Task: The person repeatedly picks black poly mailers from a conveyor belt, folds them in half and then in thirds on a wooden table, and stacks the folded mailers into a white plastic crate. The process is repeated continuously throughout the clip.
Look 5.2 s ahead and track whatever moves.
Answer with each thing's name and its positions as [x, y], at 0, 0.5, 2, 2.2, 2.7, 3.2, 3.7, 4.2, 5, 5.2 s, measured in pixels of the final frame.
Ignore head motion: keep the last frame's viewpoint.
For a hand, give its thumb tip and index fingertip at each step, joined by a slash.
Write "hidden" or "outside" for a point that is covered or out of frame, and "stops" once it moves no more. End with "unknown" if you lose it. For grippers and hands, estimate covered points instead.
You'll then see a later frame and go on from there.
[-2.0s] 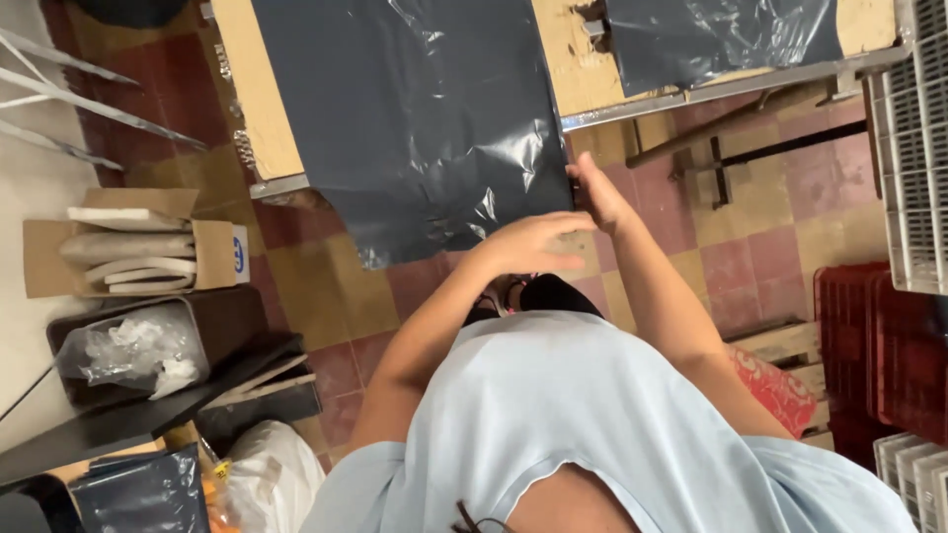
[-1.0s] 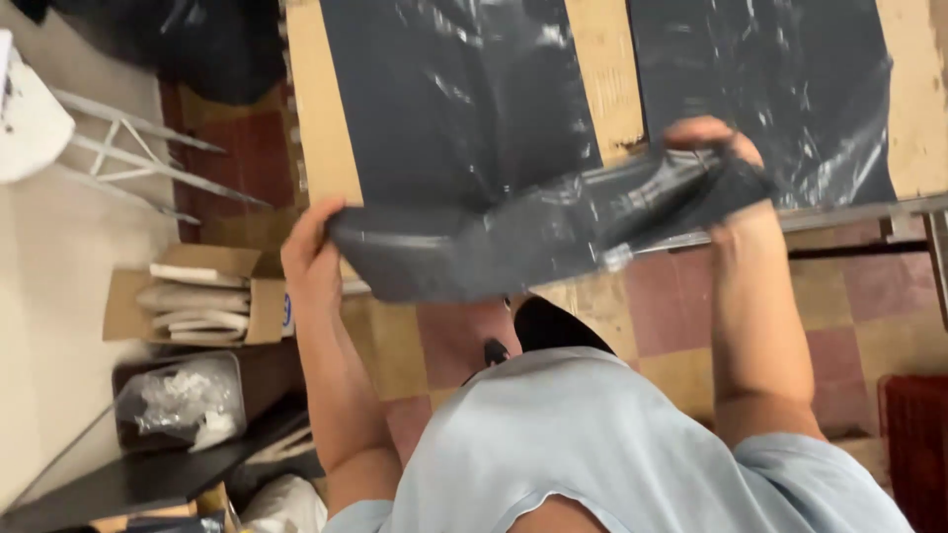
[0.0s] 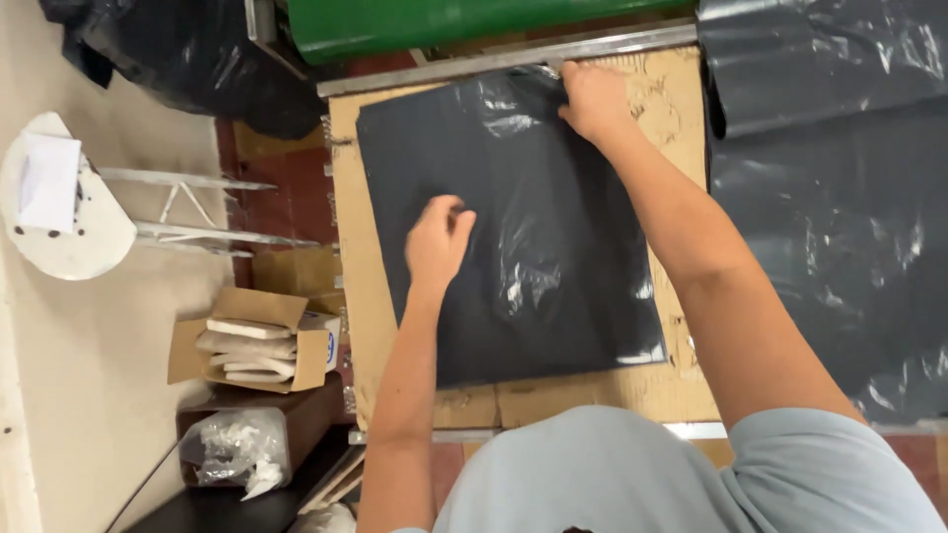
black poly mailer: [511, 237] [495, 309] [544, 325] [526, 335] [565, 347] stops
black poly mailer: [837, 192] [837, 192] [837, 192] [807, 266] [755, 192] [799, 310] [753, 217] [711, 212] [731, 267] [715, 269]
left hand: [466, 216]/[460, 206] [362, 252]/[390, 241] [476, 294]/[459, 300] [469, 312]/[434, 287] [761, 362]/[795, 333] outside [703, 123]/[726, 143] [675, 170]/[655, 152] [645, 192]/[707, 205] [648, 216]/[647, 213]
right hand: [562, 111]/[571, 82] [607, 337]/[593, 329] [597, 354]/[575, 351] [728, 363]/[742, 351] outside outside outside [932, 154]/outside outside [933, 352]/[935, 346]

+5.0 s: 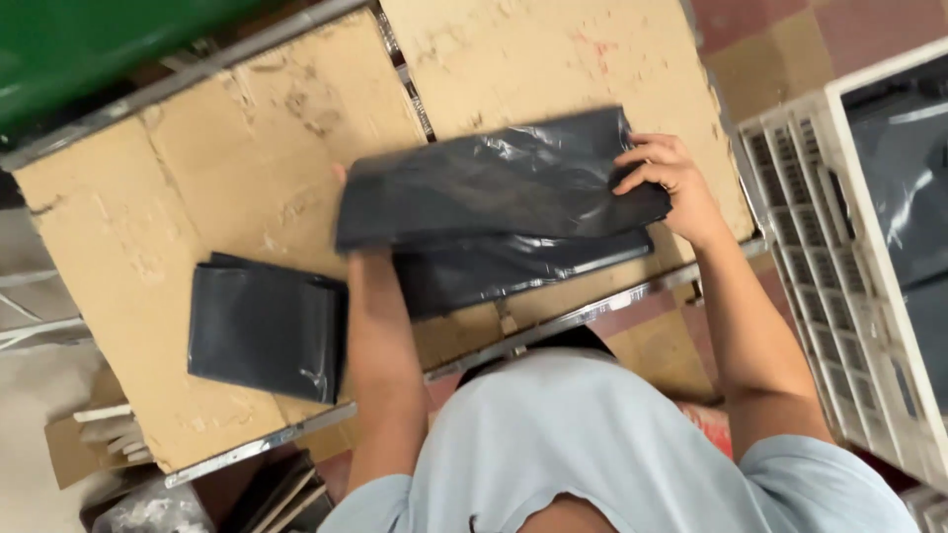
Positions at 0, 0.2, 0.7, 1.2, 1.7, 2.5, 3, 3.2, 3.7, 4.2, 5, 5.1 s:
black poly mailer: [501, 200] [503, 213] [511, 210] [553, 215] [575, 223] [258, 331] [262, 351] [299, 420] [797, 322] outside outside outside
left hand: [338, 163]/[406, 156] [363, 183]/[382, 178] [467, 300]/[462, 301] [454, 163]/[470, 187] [523, 202]/[514, 194] [214, 302]/[196, 310] [251, 305]/[227, 290] [291, 361]/[275, 367] [702, 283]/[679, 239] outside [851, 326]/[943, 306] [853, 319]/[939, 301]
right hand: [615, 201]/[618, 191] [618, 224]/[614, 219] [504, 309]/[483, 270] [591, 259]/[585, 274] [595, 259]/[598, 249] [333, 318]/[346, 313] [331, 324]/[344, 265] [345, 380]/[355, 299] [817, 337]/[828, 328] outside [865, 391]/[938, 332] [864, 393]/[929, 331]

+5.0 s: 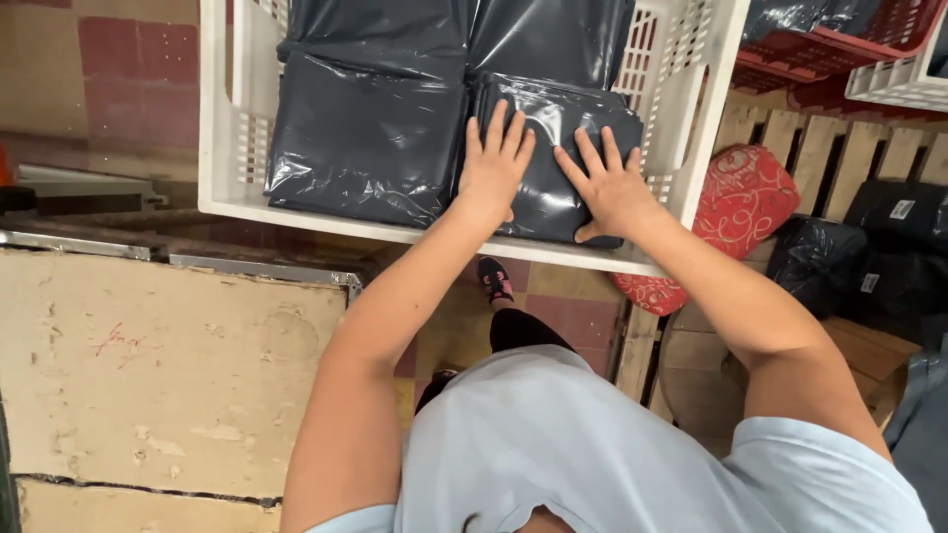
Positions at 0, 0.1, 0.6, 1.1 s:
black poly mailer: [551, 155] [548, 157] [551, 165] [510, 277]
left hand: [509, 219]/[532, 131] [503, 213]/[527, 130] [518, 220]/[534, 158] [327, 490]/[331, 482]
right hand: [577, 242]/[557, 148] [583, 237]/[556, 150] [578, 240]/[560, 154] [374, 397]/[346, 378]

